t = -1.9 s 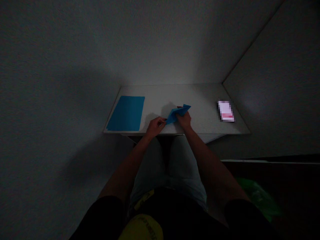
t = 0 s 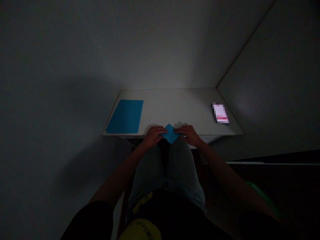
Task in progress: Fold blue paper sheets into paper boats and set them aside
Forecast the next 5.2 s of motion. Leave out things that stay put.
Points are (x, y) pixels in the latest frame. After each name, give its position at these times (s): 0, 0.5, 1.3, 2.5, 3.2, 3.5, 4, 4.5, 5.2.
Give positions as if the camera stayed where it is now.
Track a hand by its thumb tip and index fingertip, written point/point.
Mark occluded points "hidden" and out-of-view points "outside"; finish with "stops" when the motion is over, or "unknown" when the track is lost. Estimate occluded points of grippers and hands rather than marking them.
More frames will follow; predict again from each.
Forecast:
folded blue paper boat: (170, 133) (171, 123) (172, 119) (169, 120) (169, 120) (170, 120) (171, 115) (169, 117) (166, 118)
left hand: (163, 136)/(168, 132) (163, 121)/(166, 120) (170, 123)/(169, 121) (164, 117)/(165, 115) (167, 119)/(164, 116) (166, 118)/(166, 118) (160, 113)/(158, 117) (166, 116)/(163, 116) (152, 112)/(154, 119)
right hand: (178, 135)/(173, 132) (178, 116)/(177, 117) (172, 119)/(175, 111) (171, 121)/(173, 114) (172, 121)/(172, 119) (174, 119)/(174, 121) (181, 113)/(182, 116) (175, 120)/(179, 116) (179, 114)/(177, 120)

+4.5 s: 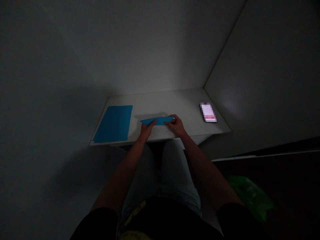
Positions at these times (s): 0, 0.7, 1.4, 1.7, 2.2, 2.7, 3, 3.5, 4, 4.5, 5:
folded blue paper boat: (158, 121) (155, 122) (156, 125) (164, 118) (201, 92) (200, 93) stops
blue paper sheet: (114, 123) (114, 123) (114, 123) (114, 123) (114, 123) (114, 123) (114, 123) (114, 123) (115, 126) (142, 122) (158, 125)
left hand: (156, 120)/(153, 120) (141, 117)/(144, 124) (143, 117)/(146, 124) (140, 118)/(146, 120) (142, 119)/(147, 122) (143, 119)/(147, 123) (145, 122)/(146, 124) (118, 144)/(119, 141) (118, 140)/(119, 139) (144, 134)/(150, 133) (162, 139)/(168, 139)
right hand: (164, 123)/(168, 118) (168, 117)/(167, 123) (169, 133)/(168, 133) (179, 122)/(176, 122) (204, 101)/(203, 102) (201, 99)/(201, 98) (184, 108)/(185, 105) (165, 121)/(165, 121) (164, 123)/(164, 124) (162, 129)/(162, 117) (171, 133)/(169, 122)

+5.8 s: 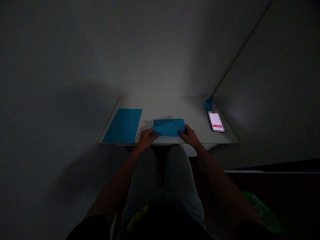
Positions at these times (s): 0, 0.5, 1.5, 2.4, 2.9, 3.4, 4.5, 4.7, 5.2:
left hand: (159, 136)/(156, 132) (157, 134)/(155, 131) (158, 136)/(164, 130) (165, 141)/(166, 132) (162, 144)/(166, 139) (167, 135)/(164, 131) (171, 146)/(167, 133) (166, 144)/(166, 133) (160, 144)/(163, 135)
right hand: (178, 131)/(180, 130) (181, 129)/(182, 124) (172, 143)/(169, 131) (172, 133)/(170, 129) (175, 133)/(172, 130) (171, 136)/(172, 132) (171, 141)/(169, 130) (170, 142)/(170, 131) (170, 143)/(170, 134)

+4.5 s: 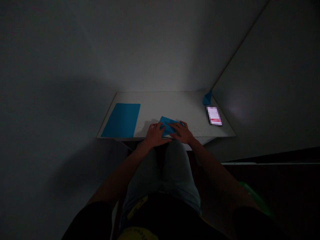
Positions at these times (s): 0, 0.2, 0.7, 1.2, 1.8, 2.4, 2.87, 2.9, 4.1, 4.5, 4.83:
blue paper sheet: (168, 127) (168, 127) (166, 128) (166, 127) (166, 128) (167, 126) (164, 130) (164, 131) (166, 132) (167, 136) (167, 135)
left hand: (170, 140)/(166, 128) (165, 138)/(165, 128) (159, 138)/(162, 130) (160, 133)/(161, 131) (158, 129)/(160, 128) (165, 134)/(168, 129) (159, 139)/(160, 129) (157, 140)/(160, 130) (155, 133)/(158, 129) (154, 136)/(158, 133) (156, 133)/(156, 128)
right hand: (169, 135)/(168, 125) (169, 136)/(168, 126) (169, 137)/(168, 129) (170, 132)/(168, 131) (171, 133)/(170, 127) (174, 128)/(170, 124) (171, 139)/(167, 130) (172, 139)/(168, 131) (176, 133)/(172, 129) (181, 137)/(176, 134) (178, 133)/(176, 129)

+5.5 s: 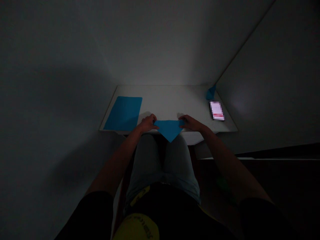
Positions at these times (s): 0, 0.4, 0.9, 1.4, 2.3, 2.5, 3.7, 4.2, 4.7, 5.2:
blue paper sheet: (170, 129) (170, 131) (170, 134) (169, 114) (167, 116) (168, 117) (168, 123) (167, 123) (170, 124) (172, 121)
left hand: (157, 128)/(156, 121) (158, 128)/(158, 125) (158, 133)/(160, 130) (160, 118)/(159, 117) (159, 119)/(158, 117) (158, 117)/(157, 119) (162, 121)/(162, 120) (163, 124)/(167, 119) (162, 125)/(164, 123) (166, 121)/(166, 120)
right hand: (180, 127)/(178, 120) (180, 126)/(180, 124) (182, 133)/(181, 130) (181, 116)/(180, 115) (177, 119)/(178, 116) (177, 120)/(178, 116) (174, 121)/(173, 121) (171, 125)/(168, 119) (176, 125)/(173, 123) (178, 116)/(178, 117)

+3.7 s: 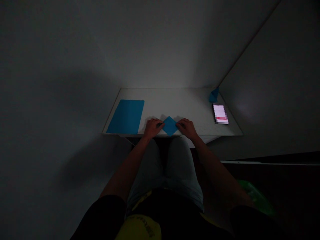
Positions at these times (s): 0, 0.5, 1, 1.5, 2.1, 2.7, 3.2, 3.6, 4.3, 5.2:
blue paper sheet: (170, 126) (169, 126) (172, 127) (174, 124) (172, 118) (172, 123) (172, 122) (172, 122) (170, 122) (171, 117)
left hand: (164, 124)/(164, 124) (165, 128)/(169, 123) (164, 128)/(167, 126) (168, 125)/(168, 124) (170, 125)/(169, 120) (172, 130)/(171, 122) (172, 129)/(171, 121) (171, 127)/(170, 121) (169, 123)/(167, 118) (163, 115)/(160, 118)
right hand: (176, 124)/(175, 124) (173, 128)/(170, 123) (178, 129)/(175, 126) (180, 120)/(180, 120) (169, 121)/(172, 118) (169, 124)/(170, 119) (170, 125)/(170, 121) (172, 124)/(171, 117) (174, 122)/(174, 119) (182, 116)/(182, 117)

